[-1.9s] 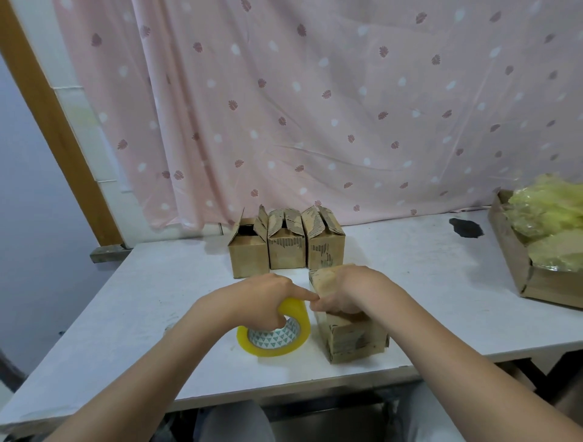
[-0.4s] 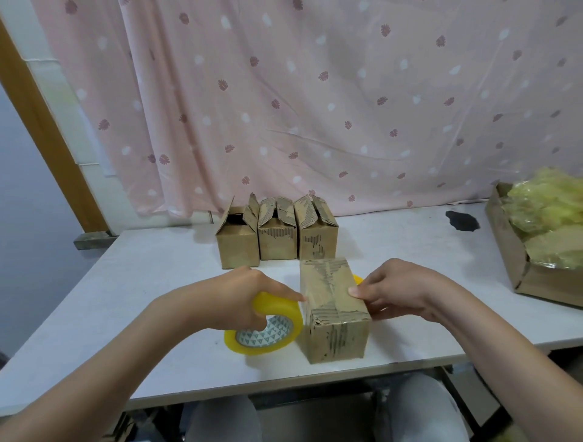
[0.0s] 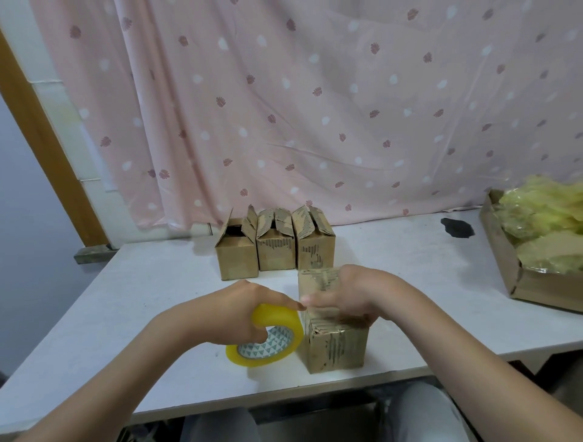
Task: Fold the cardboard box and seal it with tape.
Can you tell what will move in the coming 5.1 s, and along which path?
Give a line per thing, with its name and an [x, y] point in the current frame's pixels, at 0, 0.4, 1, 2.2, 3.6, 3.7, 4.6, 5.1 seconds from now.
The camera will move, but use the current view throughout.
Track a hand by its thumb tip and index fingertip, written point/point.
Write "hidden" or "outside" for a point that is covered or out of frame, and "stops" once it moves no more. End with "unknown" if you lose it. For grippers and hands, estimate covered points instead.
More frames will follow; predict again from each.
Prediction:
yellow tape roll: [265, 335] [270, 331] [261, 324] [260, 334] [258, 334] [264, 335] [261, 330] [259, 330]
left hand: [267, 329]/[307, 300] [269, 328]/[302, 294] [262, 320]/[297, 290] [260, 325]/[311, 295] [265, 324]/[305, 303] [275, 323]/[312, 303] [269, 324]/[301, 295] [271, 323]/[297, 298]
right hand: [297, 298]/[323, 295] [305, 307]/[321, 304] [316, 299]/[338, 295] [331, 295]/[341, 304] [328, 304]/[351, 311] [331, 302]/[361, 307] [306, 302]/[319, 301] [303, 301]/[314, 306]

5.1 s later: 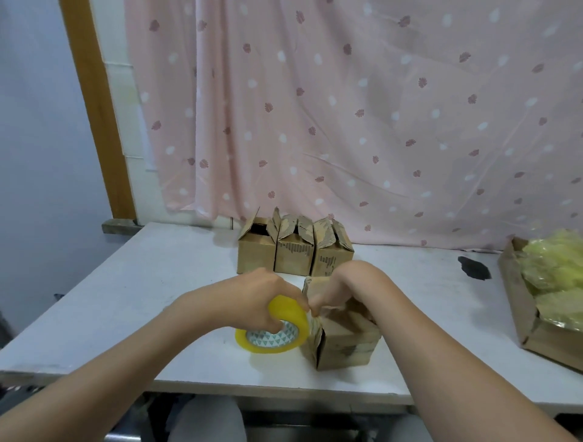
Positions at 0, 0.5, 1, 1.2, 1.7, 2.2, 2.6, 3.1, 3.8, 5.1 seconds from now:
yellow tape roll: [272, 326] [275, 327] [270, 325] [262, 328] [272, 321] [274, 317] [270, 327] [275, 332] [276, 333] [258, 330]
small closed cardboard box: [343, 327] [341, 325] [343, 327] [338, 327] [340, 327] [340, 328] [340, 329] [344, 334] [343, 337] [320, 323]
left hand: [285, 321]/[313, 303] [280, 323]/[311, 296] [276, 310]/[317, 291] [270, 312]/[317, 295] [282, 306]/[330, 300] [276, 306]/[319, 298] [275, 318]/[327, 311] [280, 322]/[335, 306] [286, 328]/[328, 300] [278, 320]/[302, 303]
right hand: [319, 307]/[328, 313] [310, 307]/[338, 301] [334, 304]/[349, 315] [335, 305]/[345, 322] [345, 308]/[347, 330] [350, 310]/[346, 330] [353, 315]/[357, 336] [328, 311]/[349, 311] [308, 304]/[344, 301] [310, 298]/[330, 296]

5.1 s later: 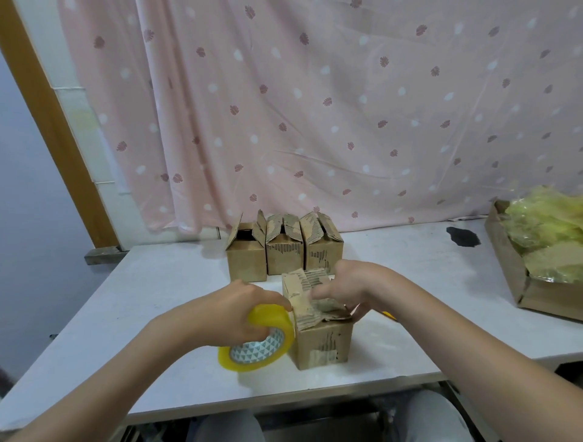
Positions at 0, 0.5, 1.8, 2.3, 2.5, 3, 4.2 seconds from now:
yellow tape roll: [257, 339] [260, 336] [258, 328] [273, 334] [275, 330] [283, 327] [274, 337]
small closed cardboard box: [318, 320] [323, 320] [336, 316] [341, 316] [341, 316] [350, 320] [348, 324]
left hand: [275, 325]/[298, 303] [270, 331]/[284, 297] [260, 314]/[298, 297] [276, 317]/[315, 303] [278, 318]/[316, 305] [282, 319]/[324, 288] [287, 316]/[320, 292]
right hand: [305, 298]/[325, 291] [285, 314]/[317, 300] [336, 302]/[342, 305] [343, 298]/[359, 303] [350, 294]/[364, 296] [326, 295]/[353, 283] [306, 313]/[336, 296]

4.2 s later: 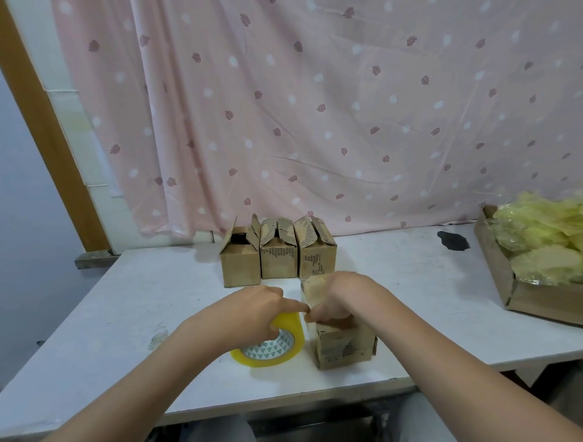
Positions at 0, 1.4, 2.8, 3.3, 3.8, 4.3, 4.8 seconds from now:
yellow tape roll: [268, 340] [253, 344] [283, 343] [281, 337] [277, 336] [266, 335] [271, 330]
left hand: [280, 319]/[314, 295] [261, 325]/[313, 303] [286, 330]/[322, 304] [280, 333]/[310, 293] [283, 332]/[304, 300] [268, 324]/[304, 296] [267, 321]/[304, 293]
right hand: [300, 316]/[330, 299] [338, 304]/[350, 318] [308, 313]/[343, 304] [314, 319]/[332, 307] [318, 308]/[337, 300] [322, 311]/[342, 301] [331, 307]/[344, 301]

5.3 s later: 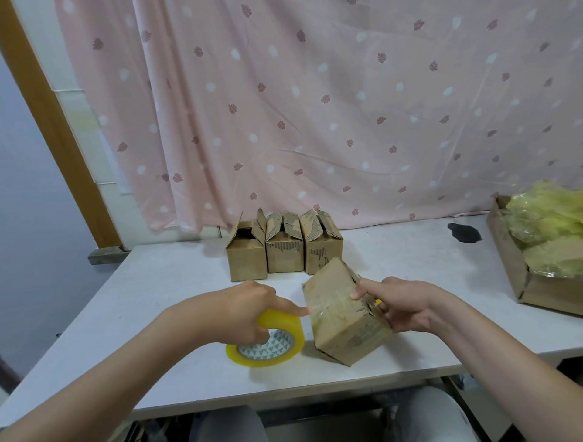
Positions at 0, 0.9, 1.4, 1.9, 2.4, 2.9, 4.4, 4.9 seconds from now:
yellow tape roll: [265, 339] [284, 332] [269, 341] [276, 339] [281, 326] [267, 330] [290, 331] [280, 336]
left hand: [272, 326]/[314, 301] [284, 325]/[320, 290] [277, 327]/[310, 304] [294, 322]/[323, 296] [273, 321]/[310, 288] [262, 322]/[305, 293] [288, 323]/[318, 297] [299, 325]/[329, 305]
right hand: [350, 302]/[351, 305] [324, 304]/[353, 298] [327, 309]/[354, 296] [318, 301]/[340, 294] [313, 304]/[342, 287] [328, 297]/[351, 299] [339, 314]/[355, 311] [337, 303]/[358, 289]

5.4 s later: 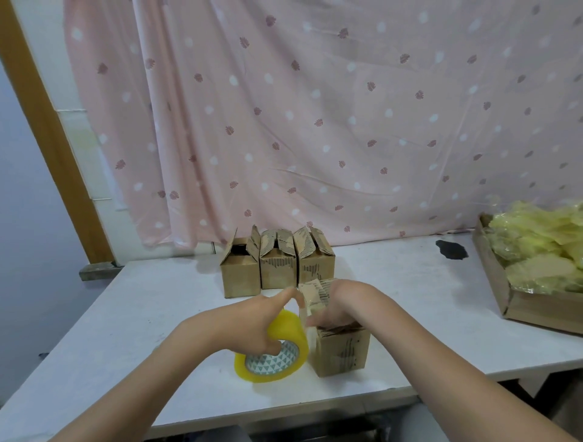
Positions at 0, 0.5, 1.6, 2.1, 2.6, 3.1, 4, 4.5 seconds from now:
yellow tape roll: [271, 349] [276, 339] [266, 351] [279, 352] [282, 341] [264, 351] [277, 337] [259, 345]
small closed cardboard box: [335, 332] [339, 327] [335, 325] [343, 323] [341, 324] [335, 330] [333, 324] [325, 322]
left hand: [281, 345]/[306, 305] [269, 342]/[302, 303] [268, 343]/[308, 321] [283, 343]/[322, 318] [275, 337]/[311, 308] [264, 346]/[305, 322] [274, 338]/[303, 299] [256, 333]/[296, 305]
right hand: [299, 315]/[327, 297] [321, 310]/[346, 302] [335, 309]/[351, 319] [351, 300]/[364, 299] [327, 320]/[358, 298] [325, 328]/[352, 319] [313, 316]/[338, 303] [321, 310]/[342, 312]

